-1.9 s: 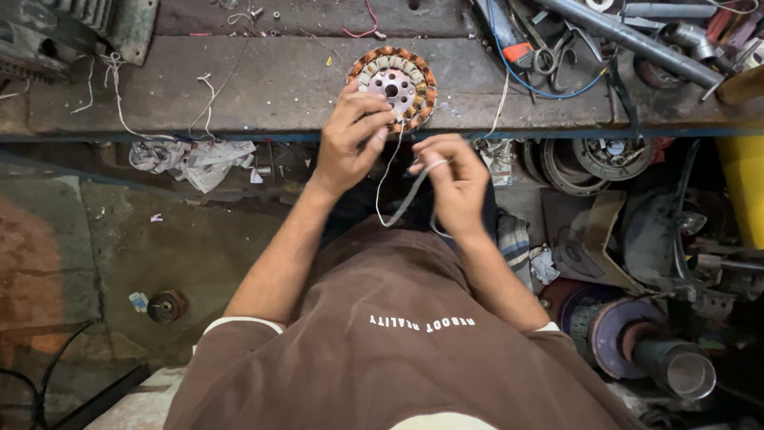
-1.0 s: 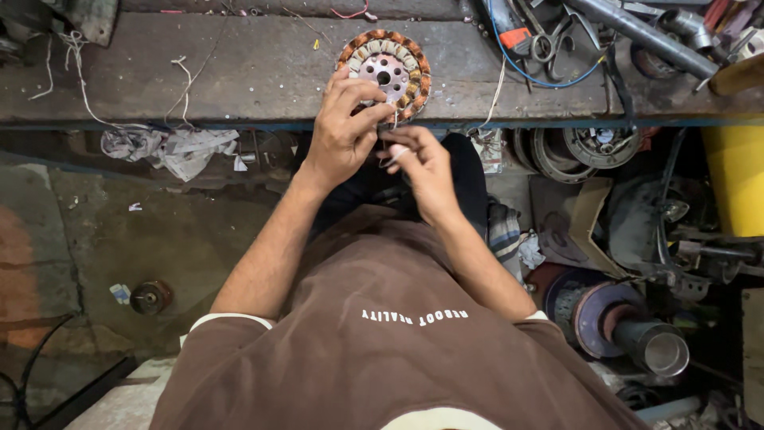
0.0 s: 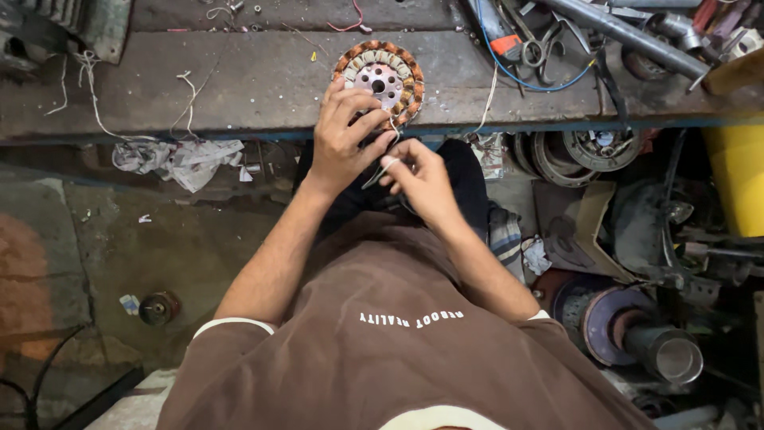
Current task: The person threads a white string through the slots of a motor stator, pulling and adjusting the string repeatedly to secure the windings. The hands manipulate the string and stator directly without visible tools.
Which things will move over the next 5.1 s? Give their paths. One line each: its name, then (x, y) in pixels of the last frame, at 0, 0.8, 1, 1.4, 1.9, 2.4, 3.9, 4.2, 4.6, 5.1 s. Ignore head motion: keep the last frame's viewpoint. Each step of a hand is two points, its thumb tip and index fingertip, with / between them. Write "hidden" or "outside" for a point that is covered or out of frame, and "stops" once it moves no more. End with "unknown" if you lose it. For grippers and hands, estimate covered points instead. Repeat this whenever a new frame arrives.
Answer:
white string: (384, 165) (397, 183) (403, 178) (381, 164) (408, 169) (395, 143) (434, 145) (438, 144) (440, 154) (446, 161)
left hand: (390, 133)/(384, 115) (394, 131)/(382, 112) (395, 127)/(379, 109) (380, 124)/(367, 120) (380, 122)/(376, 110) (378, 122)/(377, 105) (381, 122)/(384, 108) (383, 121)/(381, 106) (379, 126)/(386, 111) (392, 166)/(398, 149)
right hand: (385, 159)/(385, 159) (440, 151)/(430, 162) (426, 135)/(419, 142) (375, 159)/(366, 160) (416, 155)/(416, 147) (382, 153)/(390, 150) (451, 115)/(441, 147) (448, 115)/(444, 146) (460, 134)/(448, 156) (444, 165)/(434, 166)

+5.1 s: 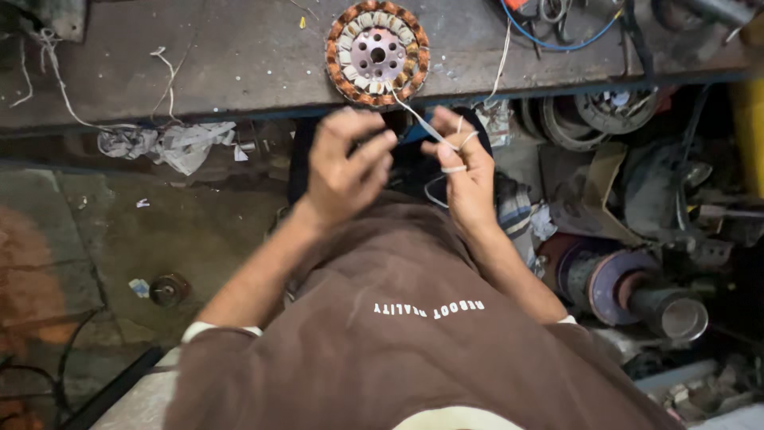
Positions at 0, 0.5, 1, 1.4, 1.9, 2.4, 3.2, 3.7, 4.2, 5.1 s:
white string: (444, 143) (439, 195) (446, 182) (430, 158) (428, 186) (391, 142) (417, 123) (374, 140) (397, 139) (389, 144)
thin copper wire needle: hidden hidden hidden hidden hidden hidden hidden (383, 171) (394, 161) (414, 144)
left hand: (385, 152)/(390, 133) (426, 194)/(406, 185) (398, 157)/(402, 125) (415, 156)/(423, 154) (436, 189)/(435, 144) (363, 132)/(359, 150) (432, 189)/(424, 174) (336, 134)/(344, 151) (399, 163)/(394, 163) (402, 159)/(390, 126)
right hand: (442, 148)/(431, 149) (470, 217)/(453, 191) (518, 148)/(530, 166) (444, 169)/(450, 168) (461, 171)/(457, 176) (486, 174)/(479, 170) (432, 184)/(424, 175) (459, 162)/(448, 163) (393, 193)/(389, 193) (430, 145)/(428, 142)

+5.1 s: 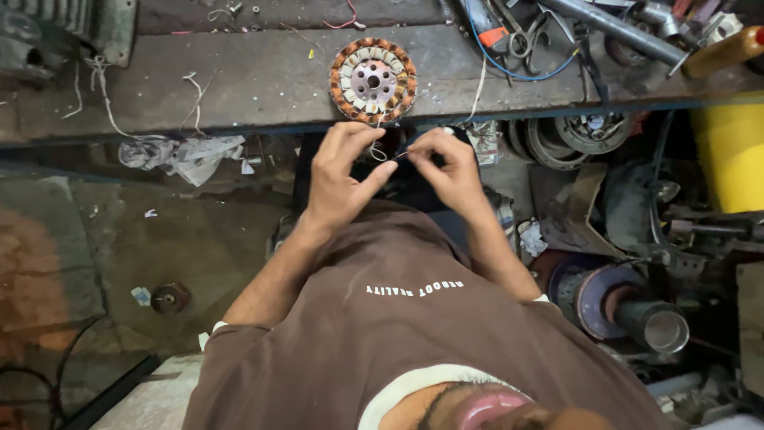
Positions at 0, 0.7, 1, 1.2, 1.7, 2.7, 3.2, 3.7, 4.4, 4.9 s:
white string: (377, 150) (383, 149) (378, 156) (384, 151) (360, 161) (359, 141) (365, 142) (365, 134) (335, 124) (358, 125)
thin copper wire needle: (402, 154) (398, 166) (392, 165) (401, 168) (383, 92) (371, 78) (380, 86) (377, 89) hidden hidden
left hand: (390, 165)/(378, 134) (385, 162)/(371, 168) (357, 158)/(344, 157) (366, 186)/(356, 185) (344, 100)/(336, 94) (351, 86)/(337, 82) (350, 87)/(336, 81) (350, 88)/(336, 81) (361, 103)/(370, 73) (359, 69)/(365, 57)
right hand: (417, 154)/(415, 152) (418, 171)/(419, 168) (427, 167)/(430, 164) (438, 151)/(438, 144) (414, 83)/(415, 75) (385, 71)/(388, 70) (387, 75)/(378, 70) (381, 83)/(377, 78) (393, 87)/(378, 72) (387, 99)/(380, 76)

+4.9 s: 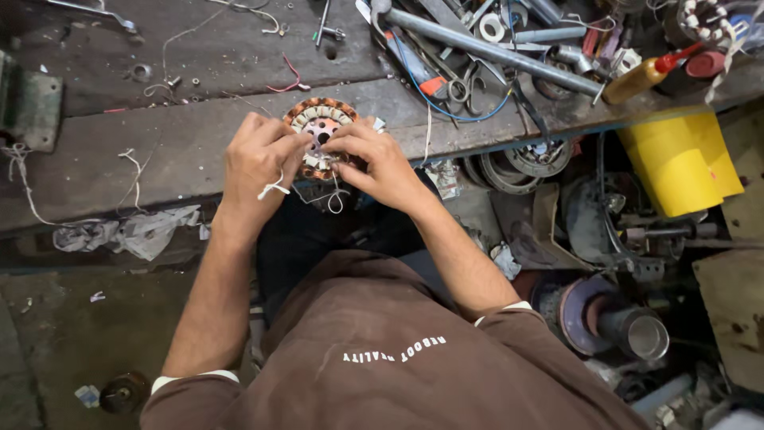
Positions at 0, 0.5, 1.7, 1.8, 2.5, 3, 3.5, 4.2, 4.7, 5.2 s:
white string: (310, 199) (313, 211) (230, 99) (237, 88) (407, 224) (393, 227) (369, 202) (388, 184) (356, 182) (395, 209)
left hand: (304, 147)/(308, 136) (325, 148)/(320, 143) (90, 80)/(26, 6) (58, 53)/outside (337, 121)/(329, 45) (340, 141)/(368, 101) (338, 142)/(318, 69) (325, 152)/(320, 114) (322, 156)/(325, 131) (331, 153)/(327, 144)
right hand: (336, 169)/(326, 150) (332, 174)/(328, 157) (447, 199)/(448, 215) (465, 216)/(474, 230) (516, 262)/(524, 271) (465, 225)/(467, 217) (400, 235)/(397, 245) (452, 212)/(461, 227) (379, 222)/(381, 196) (352, 251)/(346, 239)

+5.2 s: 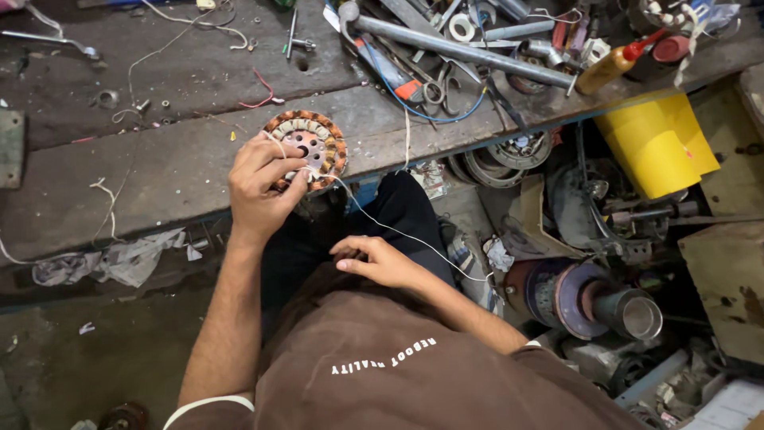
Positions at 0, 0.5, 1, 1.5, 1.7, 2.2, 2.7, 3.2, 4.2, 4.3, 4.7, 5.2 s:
white string: (376, 222) (401, 233) (349, 194) (361, 185) (361, 189) (369, 186) (364, 204) (367, 211) (311, 182) (311, 183) (325, 207) (342, 210)
left hand: (307, 172)/(302, 164) (309, 178)/(301, 173) (303, 176)/(299, 170) (306, 179)/(302, 173) (305, 178)/(302, 174) (292, 170)/(292, 163) (297, 179)/(297, 173) (301, 179)/(300, 170) (287, 180)/(279, 178) (291, 182)/(286, 176) (292, 177)/(289, 173) (291, 182)/(292, 173)
right hand: (339, 266)/(332, 254) (327, 223)/(333, 198) (368, 207)/(365, 226) (383, 192)/(371, 208) (391, 197)/(374, 207) (434, 194)/(426, 214) (439, 202)/(436, 225) (454, 226)/(439, 240) (351, 198)/(352, 180) (339, 207)/(337, 185) (325, 219)/(323, 224) (355, 216)/(364, 234)

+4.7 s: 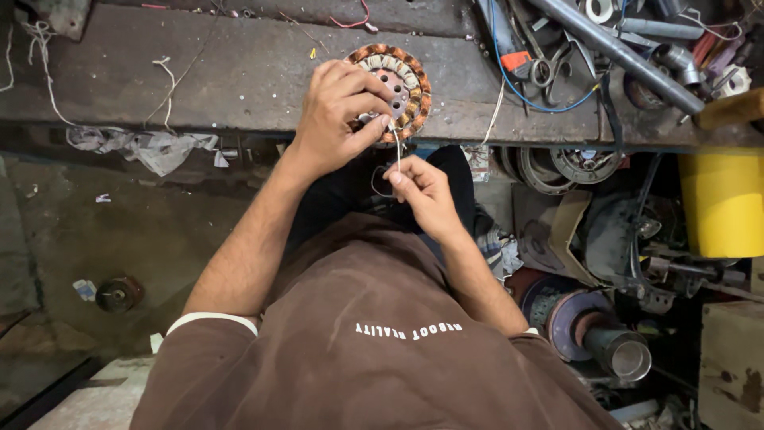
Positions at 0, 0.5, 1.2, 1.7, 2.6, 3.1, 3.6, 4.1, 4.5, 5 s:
white string: (398, 161) (414, 171) (413, 166) (421, 186) (459, 211) (403, 187) (437, 193) (418, 181) (404, 176) (378, 170)
left hand: (386, 120)/(383, 114) (382, 125)/(387, 115) (395, 149)/(390, 125) (388, 226)/(383, 205) (421, 247)/(409, 253) (448, 239)/(453, 198) (384, 186)/(402, 169) (354, 165)/(360, 179) (430, 222)/(433, 190) (356, 157)/(340, 184)
right hand: (393, 175)/(388, 179) (426, 182)/(426, 204) (458, 128)/(448, 151) (424, 201)/(429, 214) (490, 219)/(492, 226) (445, 218)/(439, 217) (482, 202)/(473, 205) (504, 216)/(501, 219) (435, 220)/(434, 214) (457, 225)/(445, 207)

